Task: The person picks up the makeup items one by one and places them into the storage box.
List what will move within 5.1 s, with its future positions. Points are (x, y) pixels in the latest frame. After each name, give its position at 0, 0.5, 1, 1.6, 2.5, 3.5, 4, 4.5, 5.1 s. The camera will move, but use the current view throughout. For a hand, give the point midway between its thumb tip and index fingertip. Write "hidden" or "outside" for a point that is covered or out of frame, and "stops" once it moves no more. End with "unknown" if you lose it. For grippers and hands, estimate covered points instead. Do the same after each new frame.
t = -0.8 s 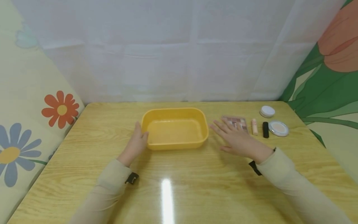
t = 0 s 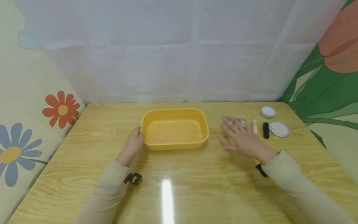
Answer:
left hand: (142, 130) (144, 130) (144, 132) (144, 133) (147, 134) (147, 134) (147, 134) (147, 134) (150, 135)
right hand: (224, 136) (227, 131) (231, 130) unknown

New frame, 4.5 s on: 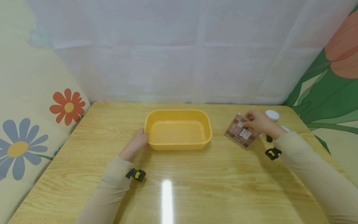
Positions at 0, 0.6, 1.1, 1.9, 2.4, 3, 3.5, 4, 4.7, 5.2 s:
eyeshadow palette: (243, 131) (242, 131) (241, 128) (236, 126) (229, 125) (220, 124) (212, 126) (205, 127) (193, 129) (188, 130)
right hand: (246, 122) (250, 122) (253, 118) (248, 117) (241, 115) (233, 116) (224, 119) (216, 120) (205, 121) (198, 122)

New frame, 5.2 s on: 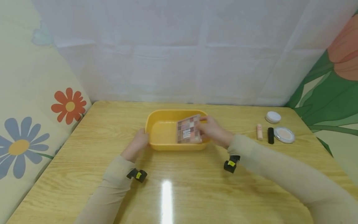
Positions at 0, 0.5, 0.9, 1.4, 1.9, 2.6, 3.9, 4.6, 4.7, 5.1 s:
eyeshadow palette: (189, 130) (182, 131) (177, 131) (173, 131) (169, 132) stops
right hand: (199, 123) (192, 123) (186, 123) (180, 122) (175, 132) (177, 137) (190, 124) (201, 125) (202, 125) (205, 125)

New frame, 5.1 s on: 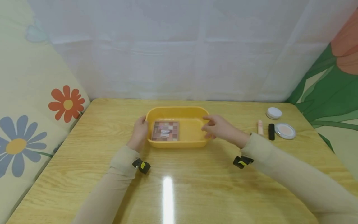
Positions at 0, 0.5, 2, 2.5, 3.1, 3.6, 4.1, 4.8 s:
right hand: (205, 122) (215, 123) (258, 133) (274, 132) (283, 130) (288, 129) stops

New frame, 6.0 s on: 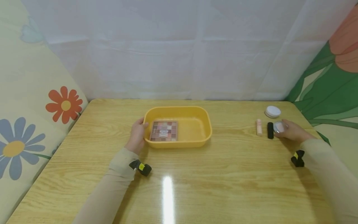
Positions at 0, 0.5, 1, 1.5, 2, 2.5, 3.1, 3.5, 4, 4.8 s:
round powder compact with clear lid: (283, 129) (284, 130) (286, 132) (285, 133) (279, 133) (273, 133) (265, 133) (259, 133) (255, 132) (244, 130)
right hand: (284, 127) (286, 128) (287, 131) (283, 131) (278, 131) (271, 131) (262, 132) (258, 132) (255, 132) (243, 130)

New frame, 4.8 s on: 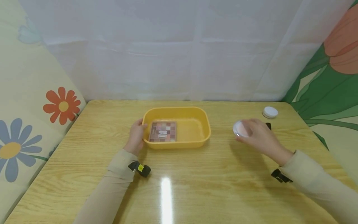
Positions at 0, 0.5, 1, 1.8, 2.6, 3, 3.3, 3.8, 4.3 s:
round powder compact with clear lid: (242, 129) (235, 128) (225, 129) (210, 129) (197, 129) (194, 128) (191, 126) (189, 129) (187, 133)
right hand: (241, 130) (233, 128) (223, 129) (209, 131) (195, 131) (192, 130) (189, 128) (187, 130) (184, 133)

